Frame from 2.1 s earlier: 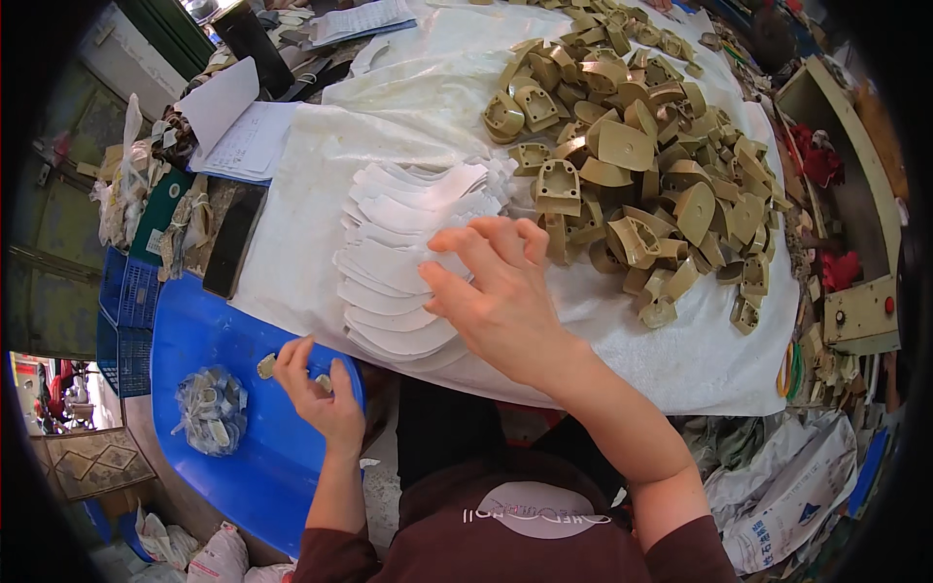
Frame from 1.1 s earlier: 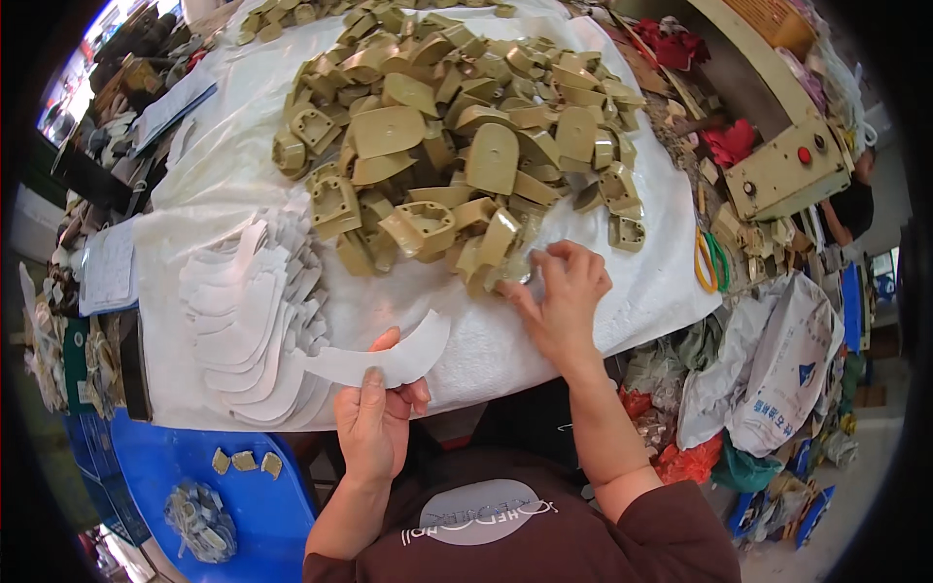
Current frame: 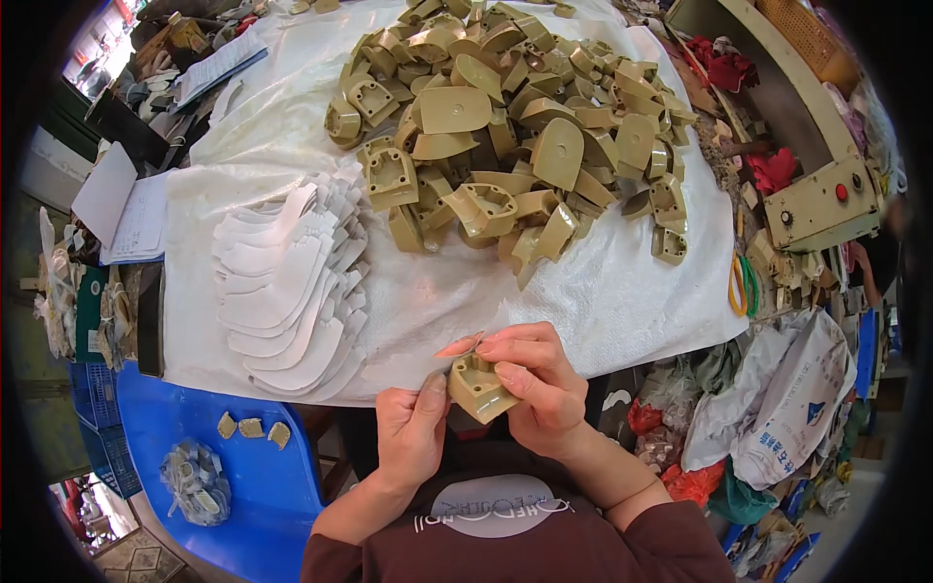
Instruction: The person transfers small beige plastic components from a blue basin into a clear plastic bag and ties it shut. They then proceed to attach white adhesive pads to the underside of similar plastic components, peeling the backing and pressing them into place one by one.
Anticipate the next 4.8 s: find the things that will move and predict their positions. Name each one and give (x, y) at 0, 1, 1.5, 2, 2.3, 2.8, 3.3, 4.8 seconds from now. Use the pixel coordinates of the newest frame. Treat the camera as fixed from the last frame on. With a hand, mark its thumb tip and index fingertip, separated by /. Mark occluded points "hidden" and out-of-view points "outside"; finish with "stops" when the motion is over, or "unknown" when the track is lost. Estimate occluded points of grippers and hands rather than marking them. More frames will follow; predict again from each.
beige plastic heel block: (481, 388) (475, 353) (487, 387) (470, 380) (448, 381) (485, 383) (471, 384) (501, 380)
curved white adhesive strip: (445, 370) (465, 352) (478, 383) (471, 394) (451, 406) (492, 394) (474, 394) (500, 397)
left hand: (438, 376)/(463, 341) (456, 377)/(456, 355) (472, 394)/(462, 380) (455, 395)/(453, 396) (445, 402)/(432, 407) (471, 409)/(475, 407) (470, 395)/(456, 400) (486, 407)/(481, 398)
right hand: (486, 379)/(497, 372) (487, 374)/(478, 353) (475, 406)/(476, 377) (470, 402)/(476, 371) (492, 403)/(485, 368) (526, 377)/(491, 374) (502, 382)/(479, 356) (517, 390)/(501, 327)

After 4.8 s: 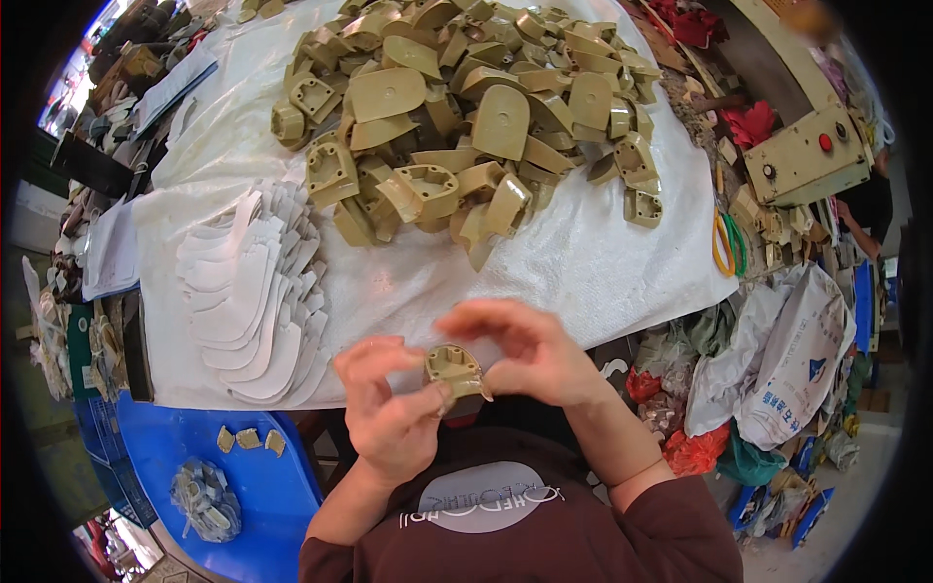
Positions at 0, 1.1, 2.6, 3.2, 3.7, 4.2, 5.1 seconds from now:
beige plastic heel block: (455, 373) (455, 407) (448, 379) (460, 364) (459, 349) (288, 433) (277, 435)
curved white adhesive strip: (465, 388) hidden (441, 398) (455, 335) (457, 326) (289, 432) hidden
curved white adhesive strip: hidden hidden hidden hidden hidden (240, 295) (236, 265)
left hand: (457, 397)/(447, 390) (419, 391)/(422, 320) (447, 388)/(444, 338) (466, 365)/(439, 346) (459, 358)/(452, 324) (303, 424)/(254, 407) (279, 380)/(250, 345)
right hand: (483, 379)/(461, 314) (438, 389)/(428, 378) (464, 347)/(457, 350) (464, 338)/(452, 316) (464, 343)/(453, 305) (369, 353)/(339, 319) (295, 302)/(281, 295)

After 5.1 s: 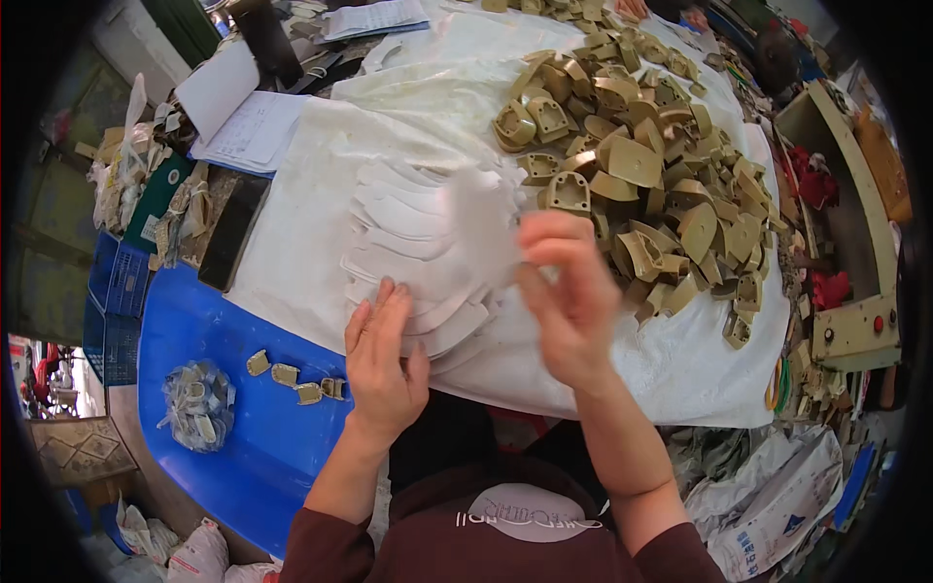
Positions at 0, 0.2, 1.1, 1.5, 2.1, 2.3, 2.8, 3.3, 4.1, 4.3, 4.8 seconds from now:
beige plastic heel block: (679, 294) (679, 294) (670, 346) (679, 346) (606, 396) (605, 394) (593, 376) (593, 369) (555, 358) (575, 377) (591, 393)
curved white adhesive strip: (484, 226) (573, 319) (652, 352) (570, 339) (561, 363) (559, 367) (575, 362) (592, 365) (561, 375) (580, 396) (602, 401)
left hand: (411, 342)/(407, 298) (475, 377)/(477, 319) (630, 359)/(652, 329) (558, 332)/(580, 323) (568, 368)/(589, 353) (565, 370)/(586, 352) (550, 364)/(557, 352) (569, 384)/(576, 365) (542, 381)/(551, 380) (556, 394)/(565, 394) (574, 419)/(579, 418)
right hand: (506, 285)/(508, 275) (571, 359)/(579, 351) (672, 352)/(676, 332) (682, 360)/(693, 337) (596, 386)/(631, 385) (597, 383)/(629, 382) (592, 394)/(608, 378) (588, 388)/(599, 367) (589, 414)/(603, 381) (605, 392)/(595, 371) (622, 394)/(593, 383)

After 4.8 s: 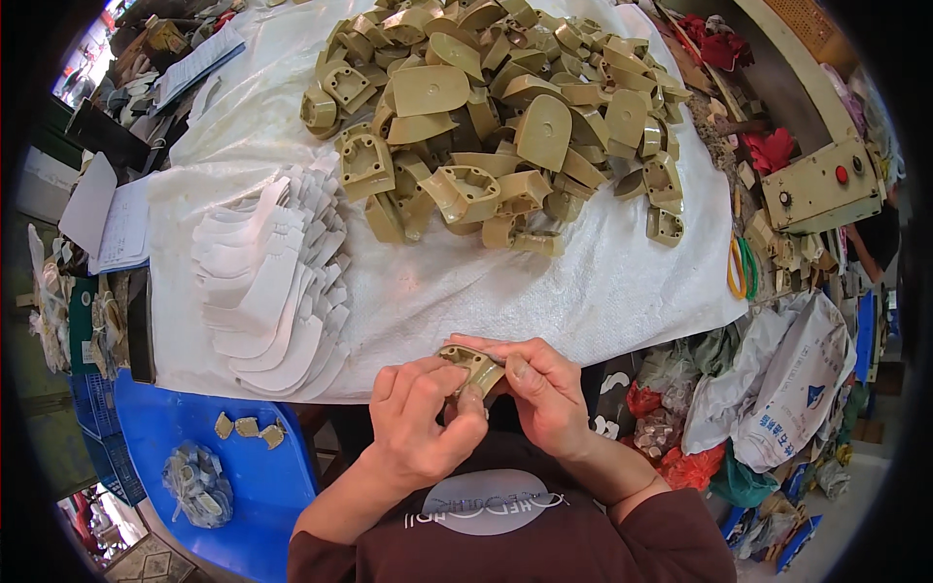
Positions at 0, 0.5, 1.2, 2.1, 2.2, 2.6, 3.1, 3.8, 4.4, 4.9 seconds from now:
beige plastic heel block: (471, 372) (477, 382) (474, 361) (470, 381) (467, 375) (479, 395) (447, 364) (473, 361) (477, 370) (472, 352)
curved white adhesive strip: (484, 379) (484, 399) (471, 356) (465, 354) (452, 353) (446, 349) (439, 344) (474, 338) (477, 341) (469, 322)
left hand: (472, 400)/(468, 403) (470, 393)/(458, 407) (475, 371)/(460, 361) (459, 383)/(454, 308) (457, 382)/(449, 305) (445, 389)/(455, 306) (433, 366)/(417, 307) (467, 389)/(457, 332) (494, 382)/(452, 354) (486, 351)/(452, 349)
right hand: (516, 360)/(480, 355) (490, 389)/(472, 335) (482, 363)/(487, 348) (474, 413)/(466, 342) (469, 407)/(461, 346) (468, 375)/(452, 367) (478, 377)/(447, 320) (495, 340)/(477, 324) (504, 327)/(473, 329) (488, 337)/(473, 304)

